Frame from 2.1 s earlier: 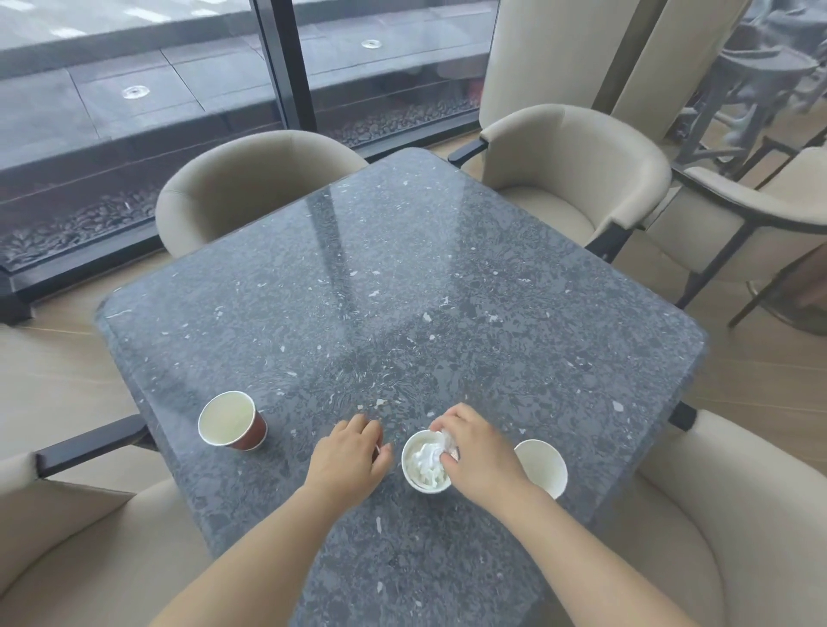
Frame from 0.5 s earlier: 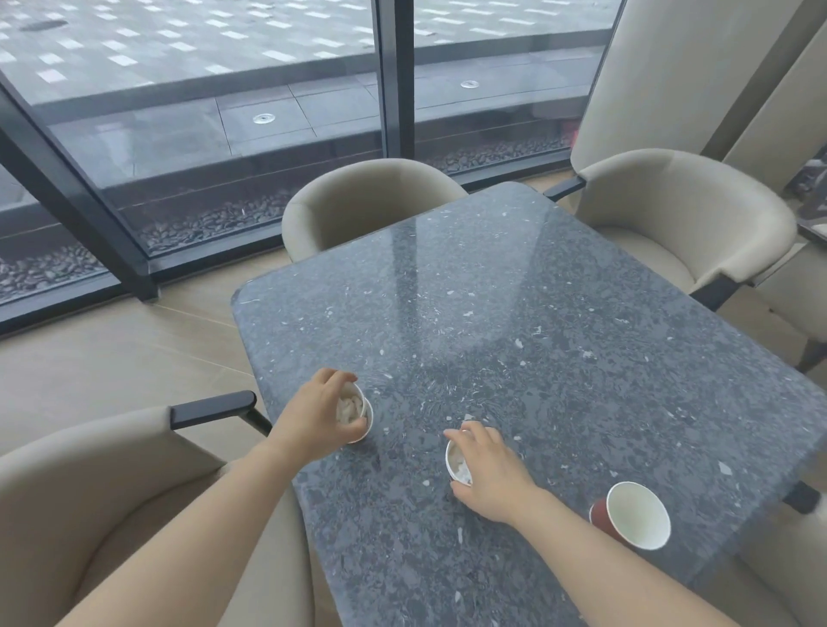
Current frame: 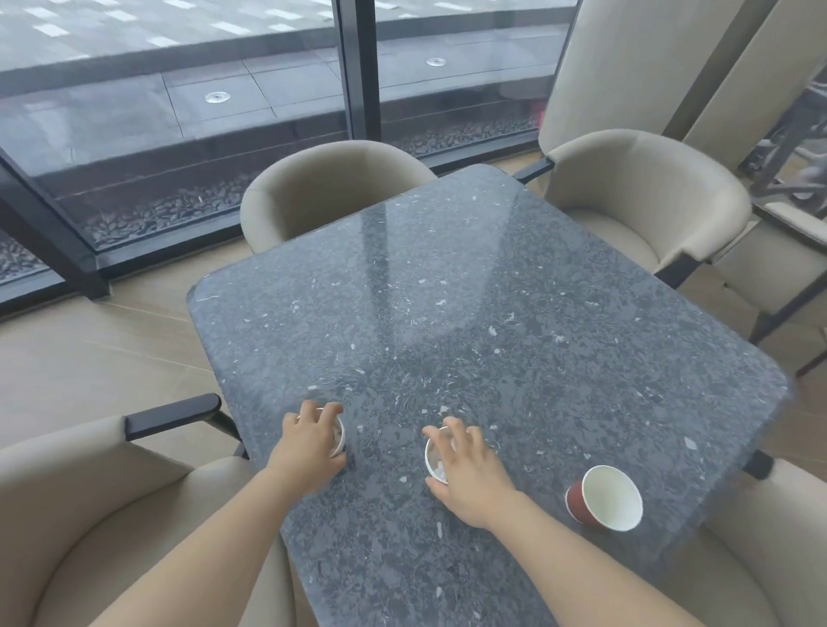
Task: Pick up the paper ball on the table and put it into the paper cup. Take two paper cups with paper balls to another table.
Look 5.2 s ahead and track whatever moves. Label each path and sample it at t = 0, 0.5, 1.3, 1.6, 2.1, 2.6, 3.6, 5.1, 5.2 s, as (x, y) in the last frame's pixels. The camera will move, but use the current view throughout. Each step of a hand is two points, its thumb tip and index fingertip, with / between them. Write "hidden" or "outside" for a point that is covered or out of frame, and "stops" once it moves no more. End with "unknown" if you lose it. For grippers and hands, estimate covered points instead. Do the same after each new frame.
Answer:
stack of red paper cups with paper balls: (327, 434) (490, 467) (537, 480) (540, 478) (544, 482) (542, 472) outside hidden hidden
stack of red paper cups with paper balls: (443, 456) (578, 448) (589, 508) (591, 501) (603, 500) (600, 493) outside hidden hidden
left hand: (343, 448)/(340, 405) (500, 489)/(512, 443) (535, 505)/(546, 435) (536, 507)/(549, 435) (539, 502)/(548, 468) (546, 497)/(546, 489) outside unknown
right hand: (426, 472)/(425, 425) (554, 457)/(566, 404) (575, 531)/(582, 465) (580, 527)/(586, 456) (589, 528)/(591, 495) (593, 524)/(585, 511) outside unknown

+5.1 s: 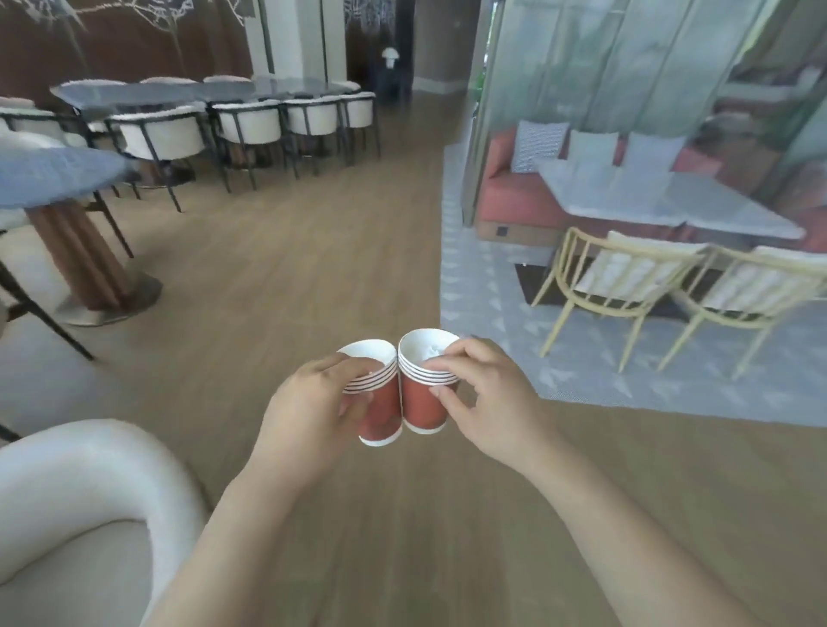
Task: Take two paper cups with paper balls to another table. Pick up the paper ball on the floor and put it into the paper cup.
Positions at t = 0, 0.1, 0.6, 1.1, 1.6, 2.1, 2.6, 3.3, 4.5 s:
stack of red paper cups with paper balls: (373, 392) (414, 377) (453, 273) (429, 199) (471, 164) (486, 148) (499, 130) (557, 135) (567, 144)
stack of red paper cups with paper balls: (426, 380) (462, 369) (485, 265) (452, 195) (488, 159) (499, 143) (510, 124) (565, 130) (573, 140)
left hand: (359, 397)/(381, 370) (401, 379)/(421, 358) (447, 274)/(462, 262) (426, 204)/(438, 193) (468, 167)/(478, 162) (482, 152)/(491, 146) (497, 134)/(504, 131) (554, 140)/(557, 140) (561, 151)/(565, 151)
right hand: (439, 387)/(423, 367) (473, 374)/(460, 356) (493, 274)/(487, 264) (457, 209)/(455, 200) (491, 172)/(489, 167) (501, 155)/(500, 152) (510, 137)/(510, 135) (563, 144)/(563, 141) (565, 156)/(567, 151)

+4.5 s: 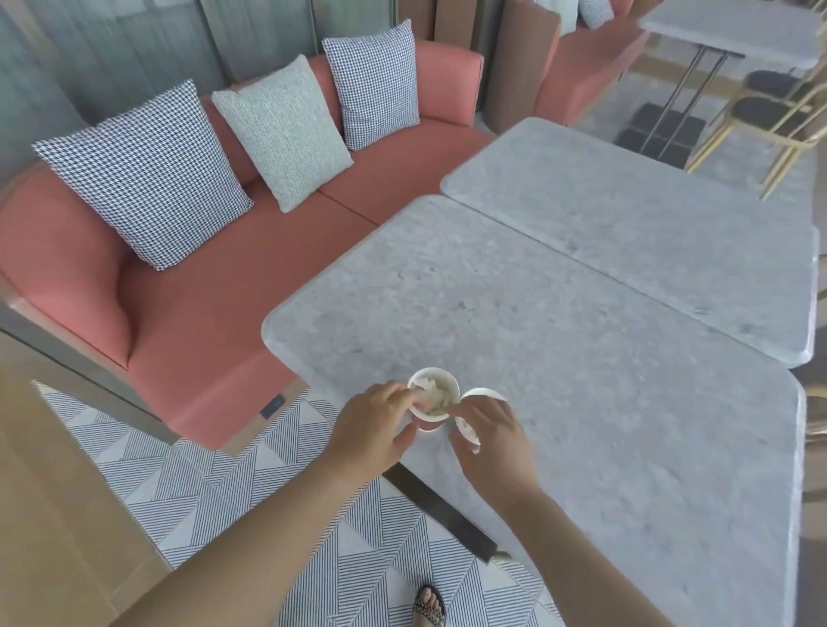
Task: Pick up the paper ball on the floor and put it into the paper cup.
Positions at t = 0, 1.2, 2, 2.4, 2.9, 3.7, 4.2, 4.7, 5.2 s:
small white paper ball: (380, 447) (380, 447) (380, 447) (378, 461) (354, 446) hidden hidden hidden hidden
left hand: (417, 421)/(420, 398) (307, 467)/(311, 460) (338, 467)/(340, 461) (338, 476)/(341, 470) (324, 455)/(328, 446) (255, 414)/(273, 397) (422, 415)/(438, 402) (444, 423)/(457, 406) (438, 408)/(460, 400)
right hand: (454, 437)/(446, 413) (335, 469)/(332, 464) (375, 459)/(376, 451) (379, 464)/(376, 462) (345, 449)/(342, 450) (262, 434)/(254, 432) (470, 423)/(461, 418) (495, 435)/(493, 419) (494, 440)/(488, 421)

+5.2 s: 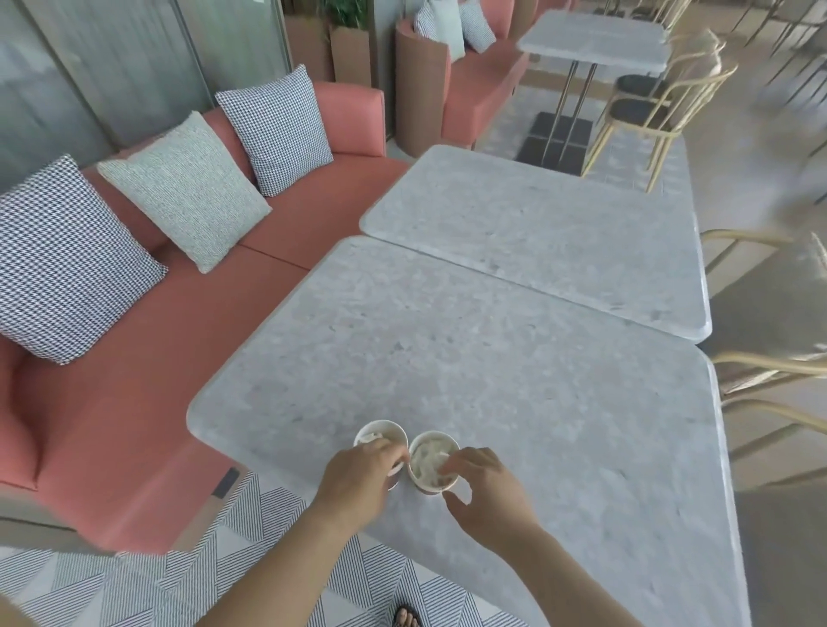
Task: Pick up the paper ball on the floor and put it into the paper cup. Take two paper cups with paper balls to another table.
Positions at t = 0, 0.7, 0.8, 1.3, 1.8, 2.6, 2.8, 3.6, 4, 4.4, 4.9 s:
stack of red paper cups with paper balls: (381, 449) (366, 440) (352, 440) (117, 494) outside hidden hidden hidden outside outside outside
stack of red paper cups with paper balls: (434, 463) (410, 429) (393, 423) (165, 457) outside outside hidden hidden outside outside outside
left hand: (385, 471)/(407, 456) (358, 442)/(378, 423) (339, 440)/(361, 419) (89, 508)/(97, 465) outside unknown
right hand: (447, 491)/(437, 472) (418, 440)/(413, 428) (403, 435)/(396, 422) (174, 479)/(154, 467) outside unknown

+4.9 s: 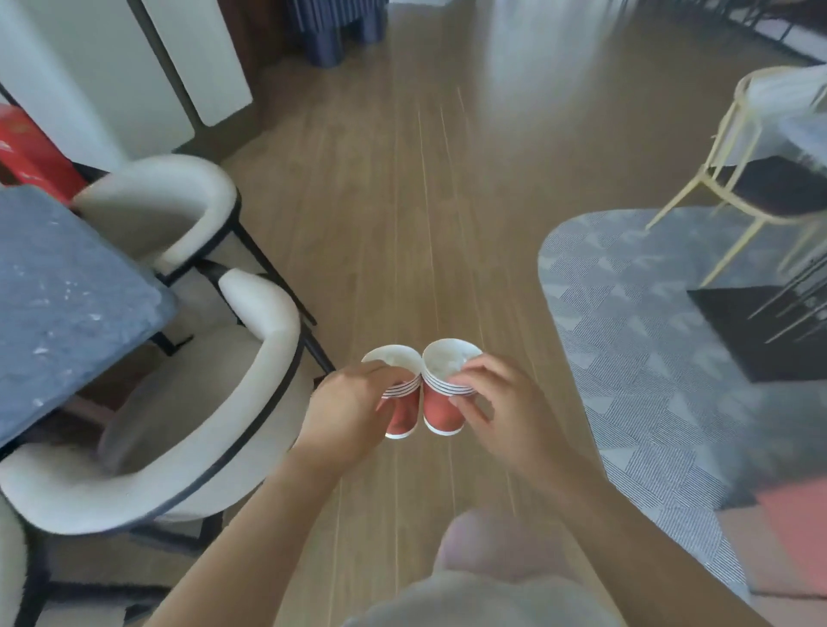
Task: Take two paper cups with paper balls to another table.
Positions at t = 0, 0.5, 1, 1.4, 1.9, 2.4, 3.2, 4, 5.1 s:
stack of red paper cups with paper balls: (398, 389) (370, 174) (347, 101) (359, 55) (371, 14) outside outside outside outside
stack of red paper cups with paper balls: (448, 385) (399, 169) (367, 95) (374, 53) (385, 11) outside outside outside outside
left hand: (385, 396)/(412, 382) (362, 178)/(376, 169) (341, 104)/(351, 98) (354, 57)/(364, 53) (369, 15)/(376, 10) outside outside outside outside
right hand: (458, 397)/(452, 382) (407, 178)/(405, 171) (370, 99)/(367, 95) (377, 56)/(374, 51) (388, 14)/(385, 10) outside outside outside outside

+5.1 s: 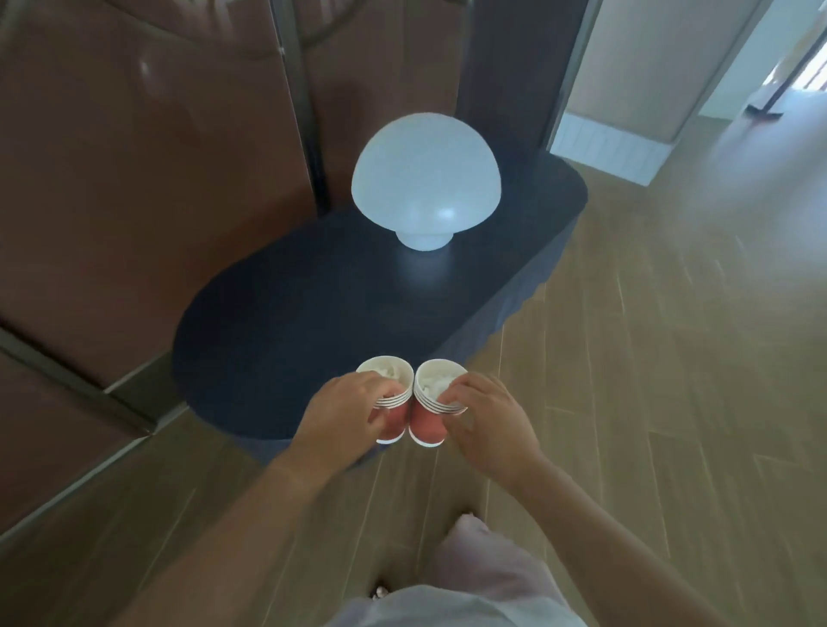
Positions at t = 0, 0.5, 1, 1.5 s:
stack of red paper cups with paper balls: (389, 398) (374, 296) (334, 289) (331, 305)
stack of red paper cups with paper balls: (435, 401) (403, 285) (368, 270) (370, 280)
left hand: (389, 410)/(402, 396) (376, 297)/(382, 294) (337, 305)/(348, 294) (349, 311)/(347, 304)
right hand: (450, 417)/(440, 402) (406, 292)/(401, 290) (380, 287)/(379, 280) (379, 289)/(379, 289)

